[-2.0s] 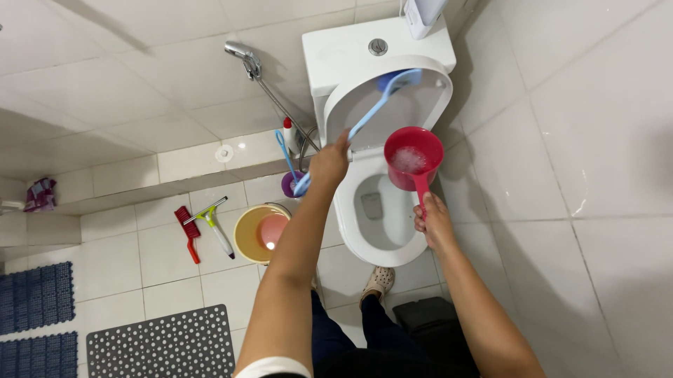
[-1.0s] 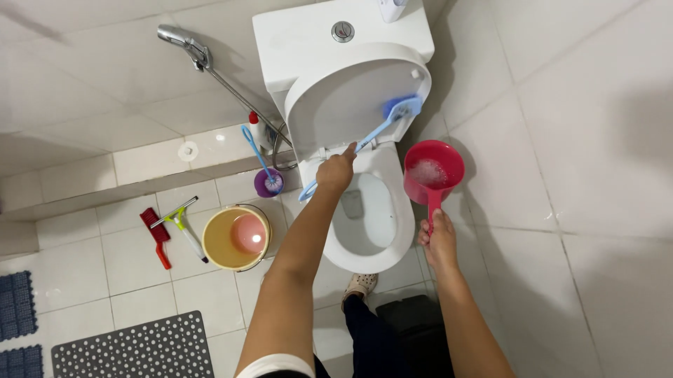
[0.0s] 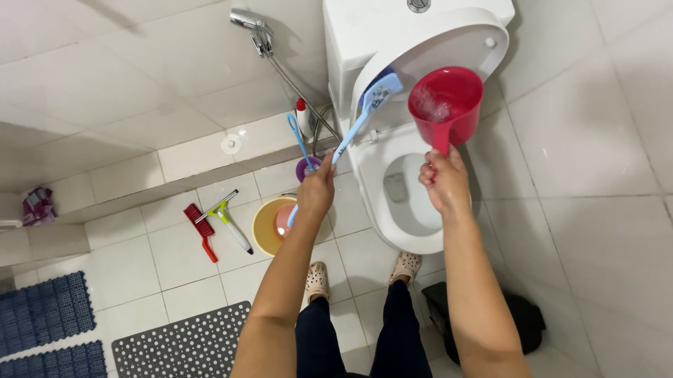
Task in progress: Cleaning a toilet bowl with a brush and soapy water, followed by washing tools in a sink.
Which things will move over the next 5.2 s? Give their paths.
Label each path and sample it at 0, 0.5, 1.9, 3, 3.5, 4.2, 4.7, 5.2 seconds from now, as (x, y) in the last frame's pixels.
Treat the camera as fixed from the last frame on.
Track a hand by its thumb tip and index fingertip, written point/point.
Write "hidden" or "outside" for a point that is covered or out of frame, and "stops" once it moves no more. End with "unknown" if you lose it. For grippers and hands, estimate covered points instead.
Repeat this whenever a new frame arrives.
light blue long-handled scrub brush: (343, 145) (380, 139) (415, 127) (417, 160) (422, 197) (381, 214) (366, 230) (355, 180)
red plastic water dipper: (446, 106) (469, 139) (462, 154) (457, 237) (465, 251) (442, 225) (416, 190) (330, 181)
left hand: (333, 167)/(332, 150) (366, 154)/(365, 140) (407, 136)/(408, 125) (407, 165)/(409, 157) (412, 207)/(413, 198) (374, 230)/(372, 221) (388, 246)/(375, 251) (367, 226)/(368, 224)
right hand: (433, 153)/(439, 143) (485, 160)/(482, 161) (487, 168)/(485, 172) (476, 269)/(464, 273) (477, 283)/(473, 278) (475, 273)/(460, 277) (424, 270)/(414, 259) (387, 284)/(380, 284)

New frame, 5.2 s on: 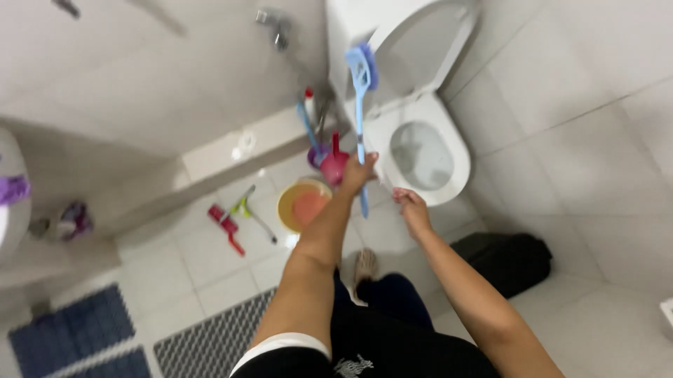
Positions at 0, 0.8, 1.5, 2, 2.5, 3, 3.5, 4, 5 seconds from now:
light blue long-handled scrub brush: (360, 128) (271, 211) (259, 243) (268, 236) (254, 229) (244, 235) (201, 238) (174, 228) (227, 196)
red plastic water dipper: (334, 166) (332, 240) stops
yellow plastic bucket: (304, 206) (304, 206) (304, 206) (303, 221) (281, 207) (279, 206) (232, 188) stops
left hand: (373, 160)/(374, 162) (280, 239)/(277, 246) (260, 251)/(260, 241) (268, 244)/(267, 241) (255, 237)/(255, 232) (244, 244)/(245, 235) (201, 253)/(200, 241) (172, 256)/(176, 241) (232, 201)/(235, 200)
right hand: (395, 204)/(390, 205) (326, 248)/(324, 246) (298, 248)/(300, 250) (314, 240)/(328, 242) (297, 209)/(300, 208) (278, 219)/(284, 219) (241, 217)/(235, 221) (214, 214)/(220, 208) (252, 202)/(248, 200)

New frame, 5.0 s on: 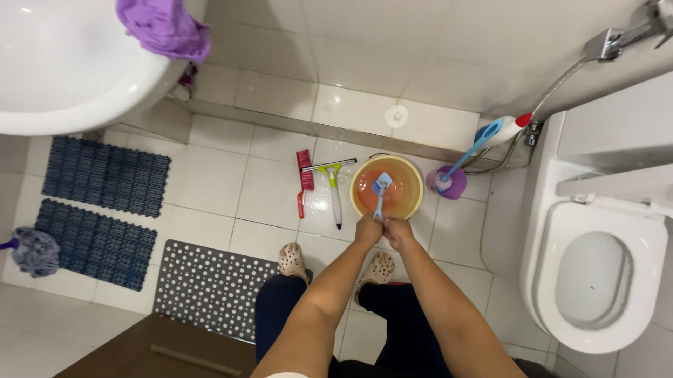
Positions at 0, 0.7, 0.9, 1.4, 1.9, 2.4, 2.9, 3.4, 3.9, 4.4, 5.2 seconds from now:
light blue long-handled scrub brush: (379, 210) outside outside stops
purple plastic cup: outside outside outside outside (32, 13) (86, 62) (67, 47) (63, 84) (108, 73) (61, 37) (41, 71)
white ridged soap bar: outside outside outside outside outside outside outside outside outside outside (103, 44)
left hand: (380, 218)/(380, 215) (249, 186)/(254, 177) (144, 152)/(152, 142) (33, 113)/(48, 101) (27, 80)/(41, 69) (96, 85)/(75, 38) (72, 50)/(54, 5) (51, 65)/(86, 41) (97, 53)/(127, 52) (60, 41)/outside (22, 42)/(70, 33)
right hand: (384, 218)/(381, 212) (281, 170)/(278, 159) (178, 127)/(179, 116) outside (28, 28)/(48, 16) outside outside (125, 38)/(125, 47) (90, 30)/(108, 49) outside (86, 22)/(96, 22)

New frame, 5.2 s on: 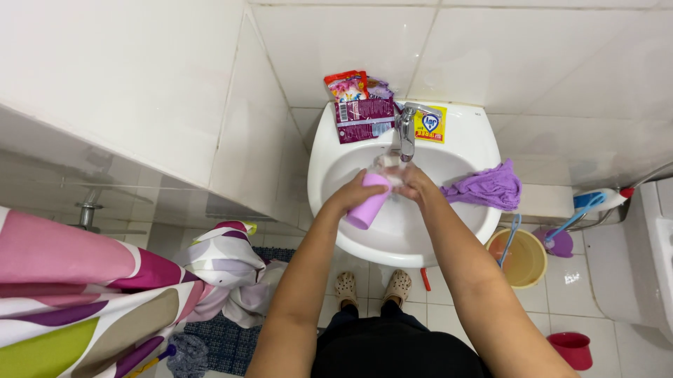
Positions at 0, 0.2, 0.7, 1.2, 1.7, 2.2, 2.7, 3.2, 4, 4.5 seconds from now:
purple plastic cup: (368, 201) (384, 195) (390, 179) (378, 189) (396, 188) (416, 185) (390, 187) (403, 193) (441, 176) (468, 129)
white ridged soap bar: (393, 176) (405, 174) (408, 168) (398, 183) (401, 169) (471, 146) (467, 142) (467, 142) (456, 140) (479, 174)
left hand: (386, 188)/(377, 172) (397, 209)/(385, 179) (398, 195)/(385, 162) (387, 200)/(385, 170) (405, 201)/(389, 171) (426, 198)/(406, 170) (399, 198)/(377, 172) (412, 207)/(396, 177) (452, 189)/(432, 157) (475, 141)/(453, 112)
right hand: (386, 164)/(380, 160) (403, 163)/(402, 164) (415, 167)/(422, 175) (387, 178)/(396, 170) (396, 171)/(404, 154) (475, 142)/(493, 127) (402, 167)/(397, 161) (420, 154)/(418, 159) (449, 151)/(461, 126) (476, 187)/(471, 167)

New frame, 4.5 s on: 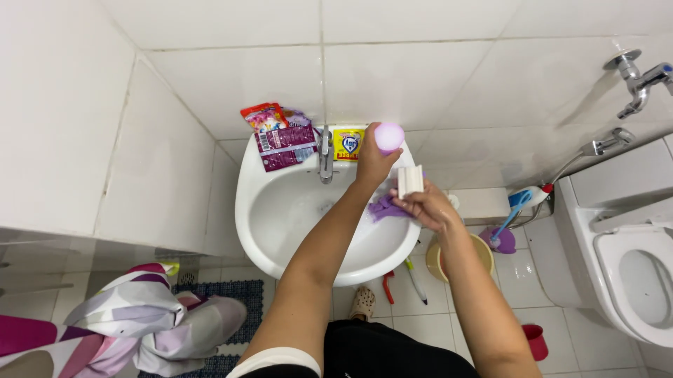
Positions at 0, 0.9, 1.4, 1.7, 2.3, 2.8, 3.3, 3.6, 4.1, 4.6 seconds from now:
purple plastic cup: (388, 140) (401, 144) (401, 144) (401, 144) (378, 187) (318, 218) (331, 212) (333, 216) (338, 225) (338, 225)
white ridged soap bar: (410, 182) (399, 209) (389, 203) (423, 213) (389, 218) (362, 194) (359, 196) (363, 193) (356, 197) (353, 197)
chrome faucet lever: (325, 140) (325, 140) (325, 140) (325, 140) (325, 140) (325, 140) (325, 140) (325, 140) (338, 134) (357, 131)
left hand: (400, 150)/(377, 124) (384, 179)/(384, 183) (367, 198)/(368, 190) (406, 172)/(383, 141) (390, 203)/(391, 162) (335, 230)/(319, 200) (345, 225)/(330, 195) (354, 225)/(331, 193) (344, 138)/(331, 146) (341, 154)/(341, 155)
right hand: (406, 195)/(401, 175) (403, 188)/(391, 190) (381, 190)/(390, 181) (423, 182)/(410, 196) (380, 203)/(381, 190) (349, 185)/(359, 180) (351, 199)/(354, 180) (352, 187)/(359, 182) (345, 195)/(348, 179) (343, 197)/(347, 185)

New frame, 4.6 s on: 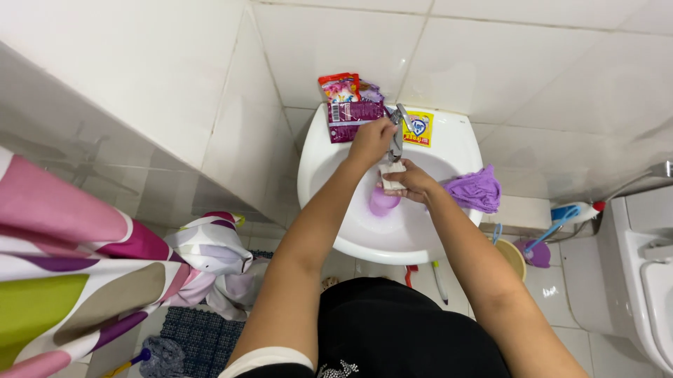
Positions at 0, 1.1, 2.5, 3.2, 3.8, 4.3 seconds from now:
purple plastic cup: (383, 201) (369, 171) (368, 164) (358, 167) (377, 169) (383, 174)
white ridged soap bar: (392, 175) (386, 174) (390, 157) (380, 170) (384, 160) (395, 164)
left hand: (393, 129)/(392, 130) (383, 186)/(369, 156) (379, 180)/(365, 151) (370, 185)/(362, 157) (383, 183)/(369, 161) (388, 192)/(369, 167)
right hand: (385, 173)/(389, 163) (377, 172)/(381, 160) (385, 156)/(394, 146) (383, 149)/(375, 145) (382, 154)/(376, 152) (384, 146)/(386, 158)

